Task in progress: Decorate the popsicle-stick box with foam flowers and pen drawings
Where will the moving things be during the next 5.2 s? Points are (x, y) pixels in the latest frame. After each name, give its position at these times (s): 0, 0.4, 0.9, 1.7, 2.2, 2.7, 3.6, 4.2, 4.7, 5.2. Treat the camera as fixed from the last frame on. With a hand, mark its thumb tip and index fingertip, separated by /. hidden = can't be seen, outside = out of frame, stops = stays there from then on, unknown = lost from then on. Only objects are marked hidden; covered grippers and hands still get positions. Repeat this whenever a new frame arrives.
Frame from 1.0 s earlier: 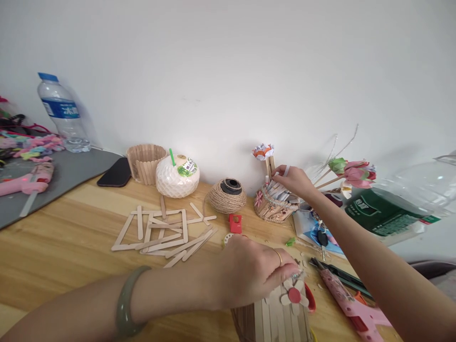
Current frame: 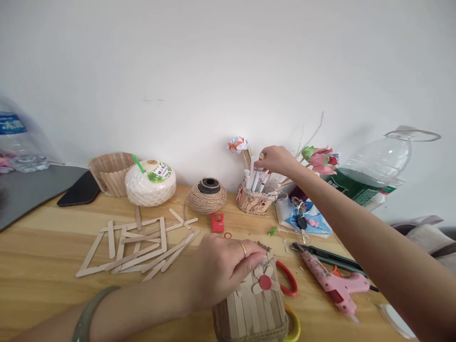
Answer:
wooden pen holder basket: (256, 199) (256, 199) (256, 199) (256, 199) (257, 202) (256, 209) (252, 202) stops
pink and green paper flowers: (322, 160) (322, 160) (304, 144) (314, 148) (309, 146) (301, 144) (295, 144) (299, 143) stops
white and orange paper flower: (238, 144) (238, 144) (238, 144) (238, 144) (238, 144) (244, 171) (267, 142) (272, 143) (258, 146) (236, 167)
left hand: (262, 257)/(267, 261) (260, 256)/(269, 259) (255, 252)/(265, 256) (254, 252)/(265, 255) (260, 255)/(264, 259) (263, 257)/(265, 261) (272, 269)/(269, 269) (275, 272)/(269, 265) (271, 270)/(269, 268) (271, 268)/(267, 270)
right hand: (254, 165)/(259, 164) (256, 160)/(260, 158) (274, 190)/(273, 182) (286, 181)/(279, 184) (273, 207)/(268, 201) (265, 209)/(273, 204) (255, 182)/(254, 172) (262, 179)/(256, 178) (262, 181)/(252, 182) (259, 167)/(260, 169)

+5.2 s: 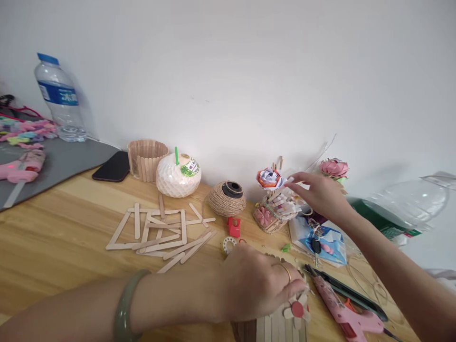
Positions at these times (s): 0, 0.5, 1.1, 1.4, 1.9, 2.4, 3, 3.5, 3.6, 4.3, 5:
popsicle-stick box with flower: (276, 314) (276, 318) (274, 317) (276, 316) (280, 318) (284, 320) (272, 306) (278, 313) (279, 316) (285, 322) (285, 319)
white marker pen with pink tip: hidden (288, 201) (292, 193) (379, 245) (351, 293) (301, 268) (355, 313) outside outside outside outside
white pen cap: hidden hidden (302, 185) (372, 205) (329, 269) (290, 257) (275, 241) (276, 247) (278, 250) (284, 263) (285, 265)
left hand: (306, 287)/(295, 288) (306, 289)/(296, 291) (301, 281)/(297, 284) (299, 275)/(299, 283) (293, 265)/(284, 283) (294, 258)/(291, 264) (278, 241)/(270, 252) (277, 247)/(271, 256) (278, 250)/(271, 260) (283, 260)/(276, 274) (280, 261)/(277, 274)
right hand: (288, 183)/(286, 185) (293, 206)/(294, 207) (303, 182)/(303, 186) (379, 195)/(361, 201) (334, 275)/(322, 294) (300, 266)/(279, 251) (342, 269)/(343, 281) (352, 299)/(336, 279) (352, 298)/(332, 285) (316, 298)/(326, 334) (310, 294)/(326, 332)

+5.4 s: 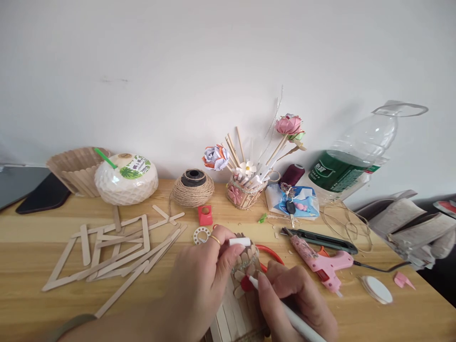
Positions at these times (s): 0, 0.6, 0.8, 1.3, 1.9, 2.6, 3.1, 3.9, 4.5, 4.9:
white marker pen with pink tip: (291, 316) (294, 312) (297, 310) (296, 312) (297, 313) (306, 315) (307, 316) (311, 320) (315, 324) (314, 323)
right hand: (260, 269)/(276, 312) (262, 269)/(279, 303) (264, 267)/(279, 300) (263, 267)/(278, 300) (261, 266)/(277, 299) (266, 261)/(277, 291) (266, 261)/(277, 291) (269, 264)/(280, 296) (269, 266)/(283, 301) (267, 266)/(278, 298)

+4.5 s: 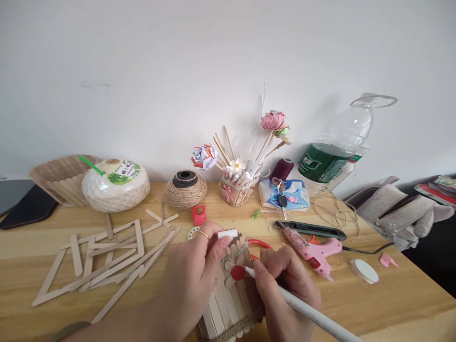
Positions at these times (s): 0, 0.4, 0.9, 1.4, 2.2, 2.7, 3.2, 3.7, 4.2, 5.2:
popsicle-stick box with flower: (230, 292) (230, 291) (231, 291) (232, 293) (226, 282) (240, 313) stops
white marker pen with pink tip: (301, 306) (300, 305) (302, 303) (312, 311) (300, 233) (328, 335) (300, 334) (300, 331) (306, 331) (311, 333)
white pen cap: (227, 234) (227, 234) (227, 234) (230, 239) (223, 222) (240, 258) stops
left hand: (222, 234)/(224, 246) (222, 233)/(224, 246) (223, 234)/(225, 247) (229, 237)/(226, 259) (222, 220)/(217, 239) (230, 264)/(234, 266) stops
right hand: (258, 257)/(272, 289) (257, 257)/(268, 286) (259, 255)/(271, 286) (273, 258)/(282, 293) (265, 228)/(259, 241) (292, 292)/(303, 322) (276, 293)/(289, 328) (276, 290)/(287, 327) (279, 292)/(293, 329) (289, 292)/(295, 328)

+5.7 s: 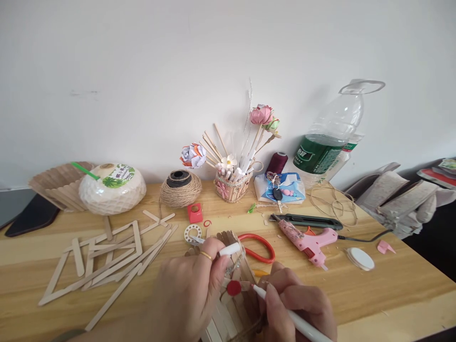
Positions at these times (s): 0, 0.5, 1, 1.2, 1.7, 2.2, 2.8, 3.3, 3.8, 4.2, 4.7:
popsicle-stick box with flower: (228, 299) (228, 300) (229, 300) (228, 298) (224, 290) stops
white marker pen with pink tip: (293, 318) (295, 318) (295, 321) (299, 323) (270, 315) (263, 315) (266, 315) (272, 315) (267, 315) (272, 314) (287, 314)
white pen cap: (229, 249) (229, 249) (229, 249) (229, 247) (222, 235) stops
left hand: (218, 255)/(225, 260) (218, 254)/(225, 258) (218, 254)/(224, 258) (216, 250)/(222, 257) (214, 238)/(215, 250) (215, 239)/(215, 252) (214, 239)/(218, 248) stops

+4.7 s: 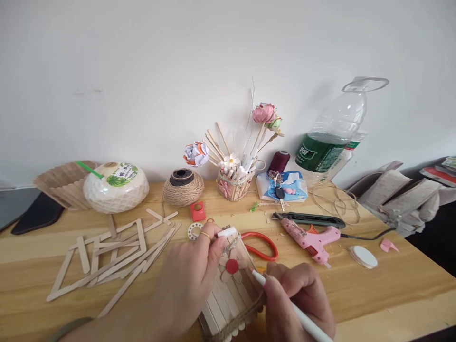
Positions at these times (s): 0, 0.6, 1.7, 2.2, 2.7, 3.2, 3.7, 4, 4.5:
white marker pen with pink tip: (294, 309) (274, 315) (270, 309) (270, 309) (269, 309) (271, 310) (266, 311) stops
right hand: (270, 274)/(279, 303) (253, 279)/(265, 318) (250, 274)/(264, 313) (248, 274)/(259, 312) (248, 275)/(261, 312) (249, 277)/(263, 309) (247, 277)/(258, 316) stops

